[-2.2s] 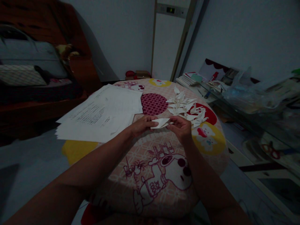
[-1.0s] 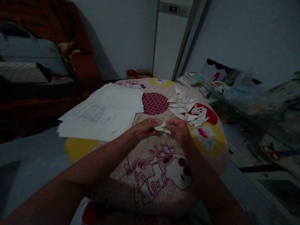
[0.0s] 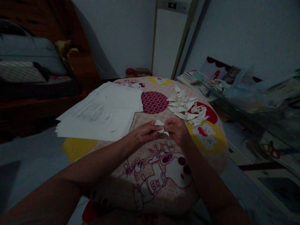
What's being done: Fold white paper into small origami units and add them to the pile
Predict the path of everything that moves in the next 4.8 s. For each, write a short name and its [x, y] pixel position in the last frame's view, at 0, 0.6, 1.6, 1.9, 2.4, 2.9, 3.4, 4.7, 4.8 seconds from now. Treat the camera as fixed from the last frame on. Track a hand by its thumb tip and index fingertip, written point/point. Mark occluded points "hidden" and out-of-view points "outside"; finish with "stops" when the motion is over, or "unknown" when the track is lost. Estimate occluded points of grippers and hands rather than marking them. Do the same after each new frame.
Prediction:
white origami paper crane: [161, 128] [161, 127] [159, 125] [161, 121] [166, 117] [162, 119] [164, 123] [163, 119] [163, 117]
left hand: [164, 130]/[160, 129] [164, 129]/[161, 127] [161, 114]/[160, 125] [165, 123]/[165, 122] [165, 124]/[167, 123] [162, 119]/[162, 122] [163, 122]/[162, 124] [163, 122]/[158, 125] [163, 120]/[159, 124]
right hand: [163, 127]/[166, 127] [163, 126]/[166, 125] [160, 130]/[161, 113] [162, 125]/[163, 114] [167, 122]/[169, 111] [165, 119]/[164, 123] [166, 120]/[166, 126] [167, 120]/[170, 114] [169, 118]/[169, 120]

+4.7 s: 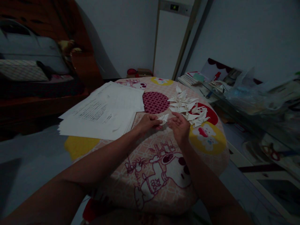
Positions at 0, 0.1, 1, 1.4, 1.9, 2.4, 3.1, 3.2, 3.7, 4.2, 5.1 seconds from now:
white origami paper crane: [164, 119] [164, 117] [165, 122] [165, 122] [165, 124] [164, 127] [164, 127] [164, 127] [164, 127] [164, 127] [165, 124]
right hand: [168, 120]/[171, 115] [170, 118]/[170, 121] [167, 120]/[168, 124] [169, 119]/[169, 124] [169, 120]/[167, 121] [165, 123]/[165, 122] [167, 122]/[166, 122] [167, 122]/[166, 122] [166, 123]/[165, 122] [166, 124]/[166, 124] [171, 119]/[168, 119]

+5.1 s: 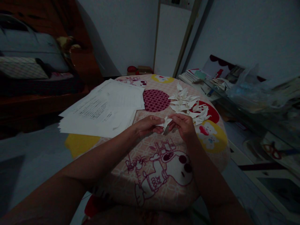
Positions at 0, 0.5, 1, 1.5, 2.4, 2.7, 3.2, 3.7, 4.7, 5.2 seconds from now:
white origami paper crane: [166, 122] [167, 119] [167, 119] [166, 119] [165, 120] [165, 120] [168, 117] stops
left hand: [167, 122]/[165, 126] [166, 121]/[162, 125] [165, 122]/[162, 124] [166, 120]/[161, 125] [166, 122]/[161, 126] [165, 124]/[161, 126] [166, 118]/[163, 118] [164, 116]/[162, 118] [167, 114]/[164, 119] [165, 112]/[163, 117]
right hand: [172, 117]/[168, 117] [165, 123]/[166, 118] [166, 123]/[167, 121] [168, 120]/[167, 122] [167, 117]/[167, 124] [165, 119]/[164, 122] [170, 118]/[167, 124] [170, 117]/[166, 124] [173, 115]/[171, 119] [172, 113]/[172, 119]

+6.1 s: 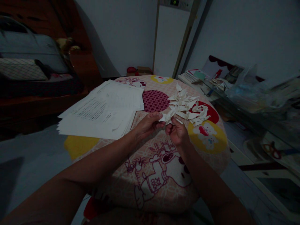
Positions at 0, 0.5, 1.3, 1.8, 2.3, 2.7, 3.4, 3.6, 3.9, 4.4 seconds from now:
right hand: [170, 114]/[170, 119] [169, 115]/[172, 122] [170, 117]/[171, 120] [172, 116]/[170, 121] [173, 115]/[173, 121] [173, 117]/[170, 120] [175, 119]/[174, 104] [172, 120]/[167, 117] [171, 121]/[167, 117] [168, 123]/[166, 121]

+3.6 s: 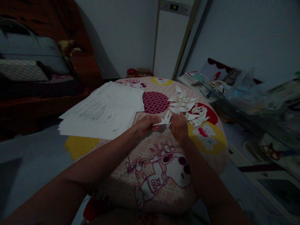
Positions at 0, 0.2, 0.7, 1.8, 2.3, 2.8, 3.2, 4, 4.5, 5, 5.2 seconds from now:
white origami paper crane: [165, 120] [165, 121] [164, 123] [163, 122] [164, 121] [164, 121] [165, 120] [166, 120] [165, 119] [162, 124] [161, 127]
left hand: [162, 121]/[161, 122] [161, 121]/[164, 120] [158, 126]/[158, 125] [159, 129]/[158, 124] [157, 124]/[159, 122] [158, 124]/[158, 123] [157, 123]/[158, 122] [157, 123]/[159, 123] [156, 123]/[158, 121] [153, 129]/[161, 120] [153, 133]/[159, 119]
right hand: [171, 121]/[167, 118] [170, 122]/[167, 118] [168, 124]/[166, 122] [168, 125]/[167, 127] [169, 124]/[168, 126] [169, 124]/[167, 127] [167, 124]/[166, 127] [168, 124]/[167, 128] [171, 123]/[169, 125] [164, 132]/[165, 119] [166, 132]/[166, 121]

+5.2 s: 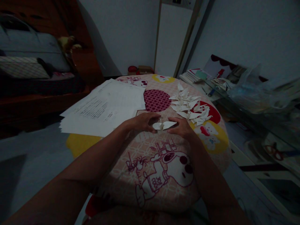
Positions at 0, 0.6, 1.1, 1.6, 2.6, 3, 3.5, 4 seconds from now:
white origami paper crane: [163, 125] [165, 124] [164, 124] [164, 124] [165, 122] [164, 118] [165, 117] [167, 117]
left hand: [154, 131]/[161, 118] [160, 129]/[163, 121] [163, 129]/[167, 121] [160, 128]/[164, 120] [160, 124]/[160, 123] [159, 123]/[159, 122] [161, 121]/[164, 122] [163, 123]/[165, 121]
right hand: [167, 131]/[167, 119] [168, 128]/[167, 122] [166, 128]/[165, 123] [165, 129]/[164, 124] [169, 126]/[167, 127] [169, 123]/[167, 123] [168, 122]/[165, 123] [169, 123]/[168, 127]

